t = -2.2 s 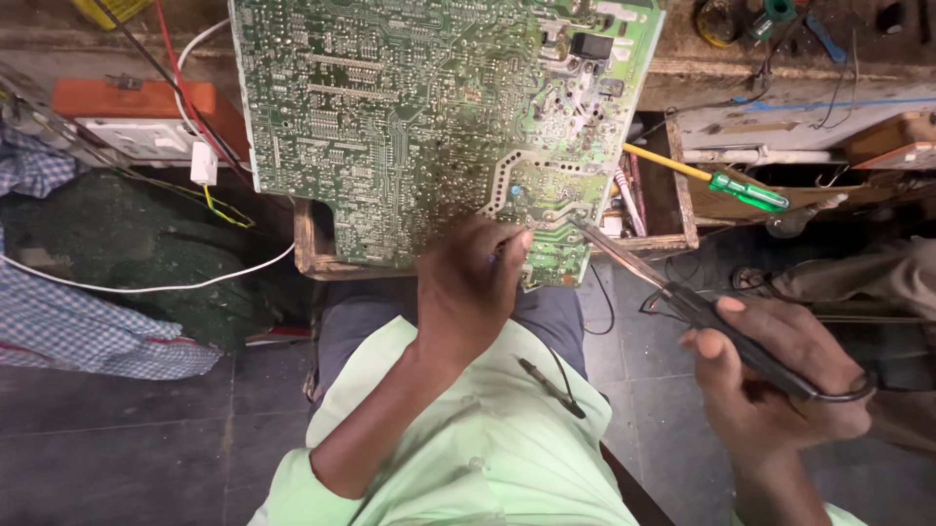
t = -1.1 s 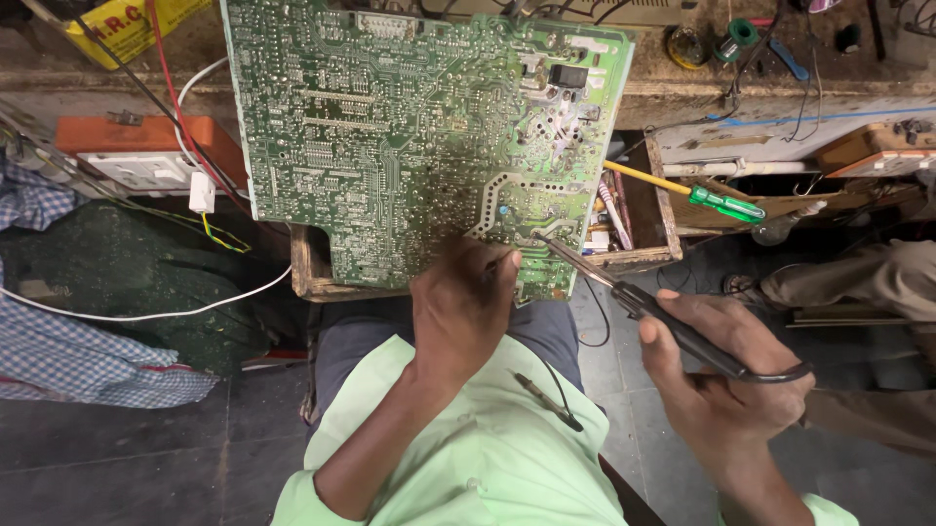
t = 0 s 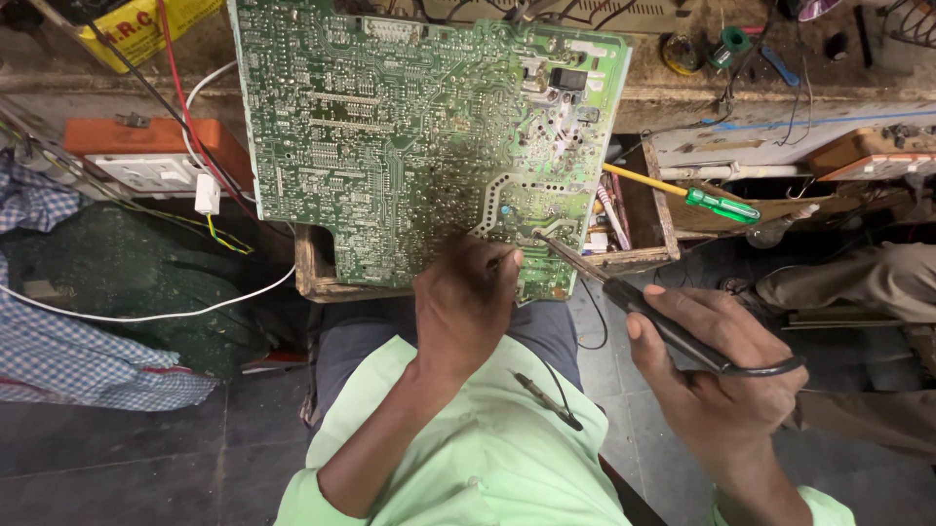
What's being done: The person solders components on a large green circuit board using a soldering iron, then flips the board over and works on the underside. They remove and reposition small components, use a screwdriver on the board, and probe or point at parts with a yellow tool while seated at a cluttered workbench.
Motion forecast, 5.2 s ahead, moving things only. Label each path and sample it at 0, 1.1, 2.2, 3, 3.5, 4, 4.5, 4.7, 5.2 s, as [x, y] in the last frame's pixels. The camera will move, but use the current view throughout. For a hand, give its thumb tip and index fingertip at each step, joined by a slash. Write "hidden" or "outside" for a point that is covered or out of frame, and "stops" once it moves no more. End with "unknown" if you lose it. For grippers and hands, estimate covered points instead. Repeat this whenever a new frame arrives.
black-handled soldering iron: [636, 304] [629, 309] [634, 312] [638, 315] [624, 302] [679, 252] [716, 324] [688, 325] [649, 331]
small white and blue solder wire spool: [490, 269] [488, 276] [490, 275] [473, 283] [315, 362] [195, 421] [469, 293] [483, 285] [479, 281]
left hand: [515, 254]/[509, 255] [517, 251]/[512, 253] [521, 256]/[511, 260] [509, 254]/[500, 256] [276, 419]/[277, 412] [217, 384]/[214, 389] [501, 279]/[492, 282] [517, 268]/[508, 273] [513, 263]/[506, 263]
right hand: [632, 313]/[664, 289] [620, 313]/[653, 295] [632, 319]/[659, 296] [655, 333]/[673, 310] [673, 285]/[649, 317] [760, 301]/[744, 293] [734, 350]/[760, 332] [704, 343]/[732, 325] [652, 342]/[685, 324]

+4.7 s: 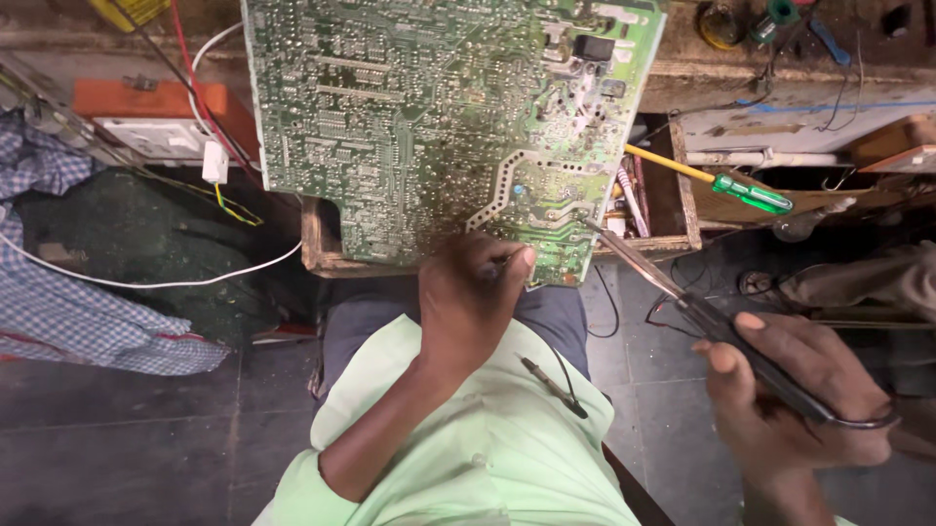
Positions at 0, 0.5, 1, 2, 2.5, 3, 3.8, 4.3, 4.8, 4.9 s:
black-handled soldering iron: [706, 319] [664, 323] [651, 316] [618, 307] [620, 309] [627, 300] [641, 304] [641, 308] [661, 288] [659, 305]
small white and blue solder wire spool: [493, 267] [489, 263] [488, 264] [491, 268] [493, 267] [493, 266] [490, 265] [490, 266] [356, 336] [305, 366]
left hand: [529, 251]/[519, 256] [525, 246]/[517, 246] [526, 247]/[518, 248] [530, 248]/[522, 250] [530, 247]/[525, 250] [532, 245]/[525, 248] [529, 246]/[522, 248] [527, 247]/[521, 250] [396, 326]/[401, 319] [336, 367]/[340, 357]
right hand: [723, 339]/[754, 321] [666, 335]/[703, 317] [656, 324]/[690, 308] [610, 324]/[632, 294] [612, 322]/[641, 292] [615, 311]/[652, 287] [637, 312]/[674, 296] [644, 317]/[677, 301] [675, 312]/[679, 299] [668, 309]/[670, 298]

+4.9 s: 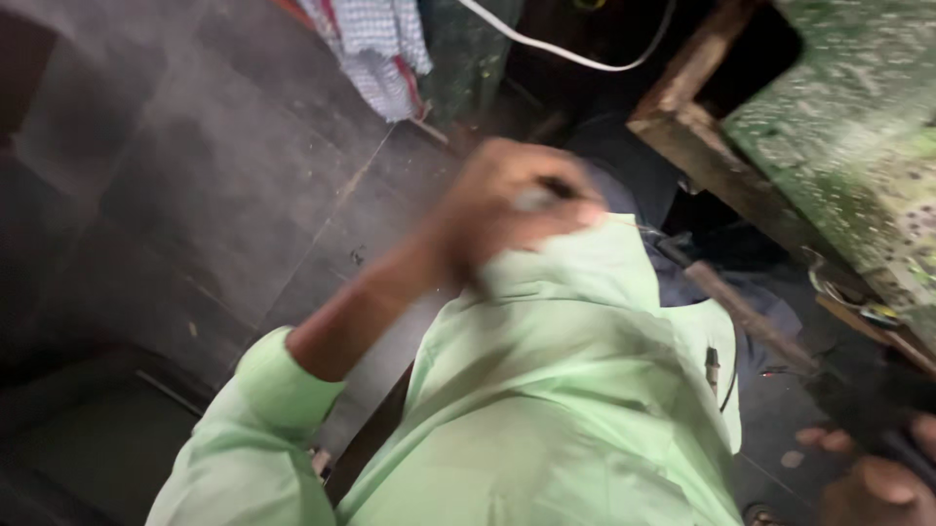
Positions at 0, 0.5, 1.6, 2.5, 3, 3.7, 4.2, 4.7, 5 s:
black-handled soldering iron: [834, 394] hidden outside outside outside outside outside stops
small white and blue solder wire spool: [538, 196] [366, 158] [843, 248] [848, 247] [844, 245] [831, 247] [839, 245] stops
left hand: [570, 221]/[572, 213] [387, 145]/[384, 142] outside/[910, 259] [933, 264]/[910, 256] [920, 268]/[897, 257] stops
right hand: [844, 407]/[853, 398] [933, 409]/[932, 399] outside outside outside outside outside stops

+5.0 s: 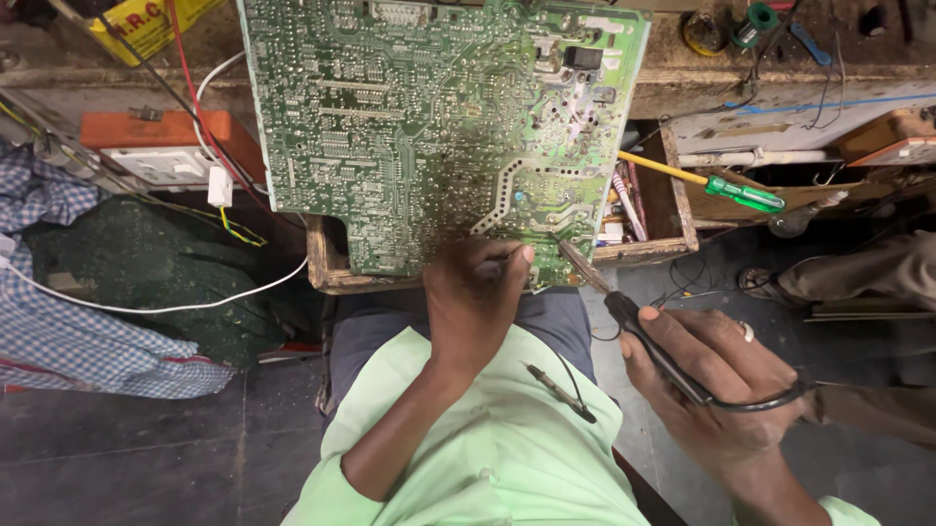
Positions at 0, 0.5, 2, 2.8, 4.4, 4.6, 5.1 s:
black-handled soldering iron: [629, 317] [551, 356] hidden outside hidden hidden hidden
small white and blue solder wire spool: [490, 269] [437, 305] [352, 308] [614, 219] hidden [647, 28] [647, 28]
left hand: [526, 251]/[519, 252] [480, 283]/[473, 275] [393, 275]/[389, 276] [649, 218]/[658, 174] [727, 57]/outside [401, 107]/[367, 81] [299, 197]/[285, 178]
right hand: [625, 333]/[654, 312] [631, 347]/[657, 324] [901, 244]/[896, 246] outside [858, 141]/[837, 131] [765, 194]/[750, 182] [610, 218]/[614, 170]

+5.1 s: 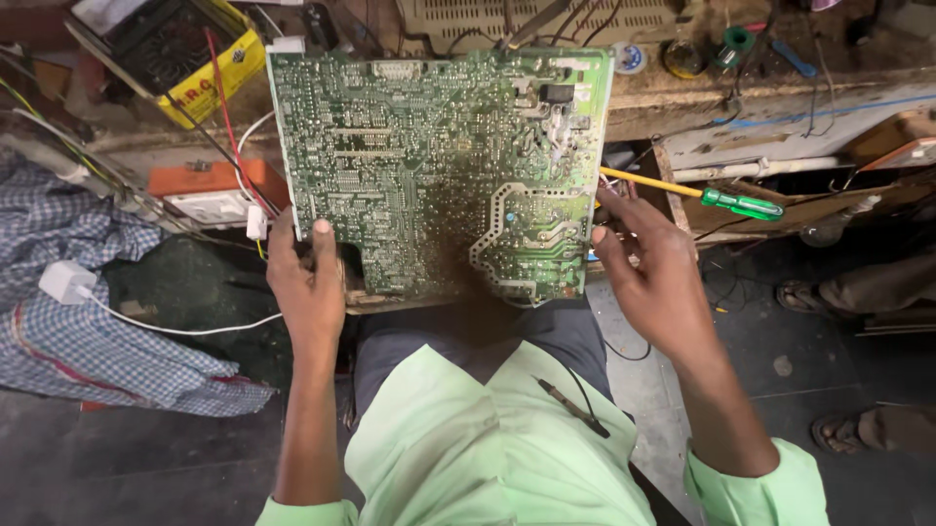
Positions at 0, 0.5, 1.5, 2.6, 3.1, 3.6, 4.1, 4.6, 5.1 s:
large green and brown circuit board: [445, 175] [438, 179] [438, 185] [597, 240] [575, 203] [576, 196] [551, 201] [564, 197] [554, 201]
left hand: [323, 229]/[311, 213] [317, 246]/[285, 204] [312, 258]/[272, 224] [564, 372]/[576, 341] [711, 287]/[723, 265] [715, 254]/[720, 240] [664, 255]/[697, 219] [631, 292]/[657, 254] [398, 307]/[387, 251]
right hand: [600, 233]/[601, 189] [581, 227]/[601, 210] [565, 242]/[604, 210] [522, 219]/[478, 222] [645, 207]/[596, 210] [804, 154]/[742, 147] [712, 162]/[690, 148] [712, 160]/[697, 140] [729, 214]/[713, 206]

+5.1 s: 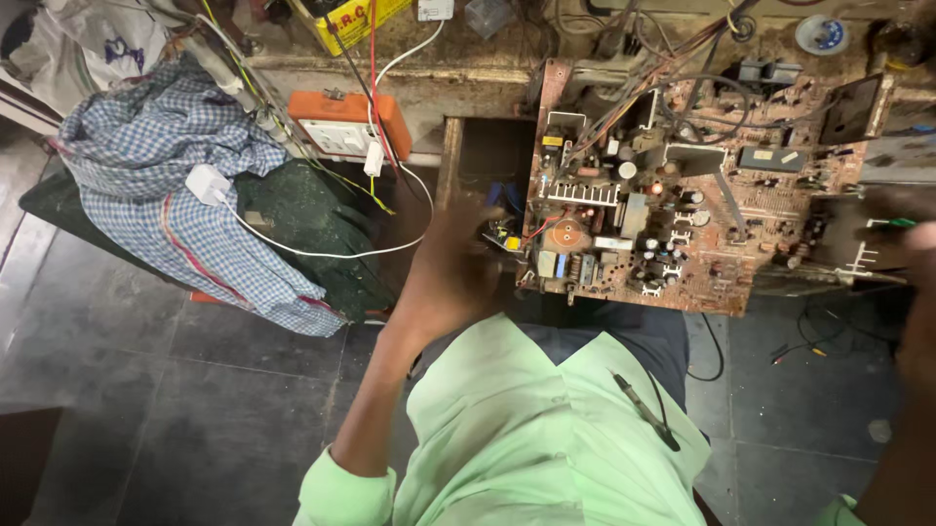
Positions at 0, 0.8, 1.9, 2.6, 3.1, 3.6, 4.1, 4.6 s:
small circuit module with yellow transformer: [506, 241] [537, 265] [549, 234] [540, 214] [514, 202] [506, 213] [529, 225] [534, 228]
grey wire: [739, 91] [739, 91] [546, 132] [552, 135] [543, 127] [544, 135] [547, 135] [538, 135]
left hand: [490, 268]/[492, 210] [534, 275]/[517, 244] [491, 221]/[497, 199] [524, 229]/[514, 199] [505, 214]/[494, 186] [487, 228]/[489, 199] [499, 235]/[504, 215] [502, 233]/[505, 214]
right hand: [902, 243]/[880, 230] [599, 319]/[602, 278] [587, 255]/[571, 217] [589, 232]/[593, 207] [527, 299]/[520, 238] [494, 287]/[501, 244] [527, 302]/[530, 251] [517, 300]/[517, 270]

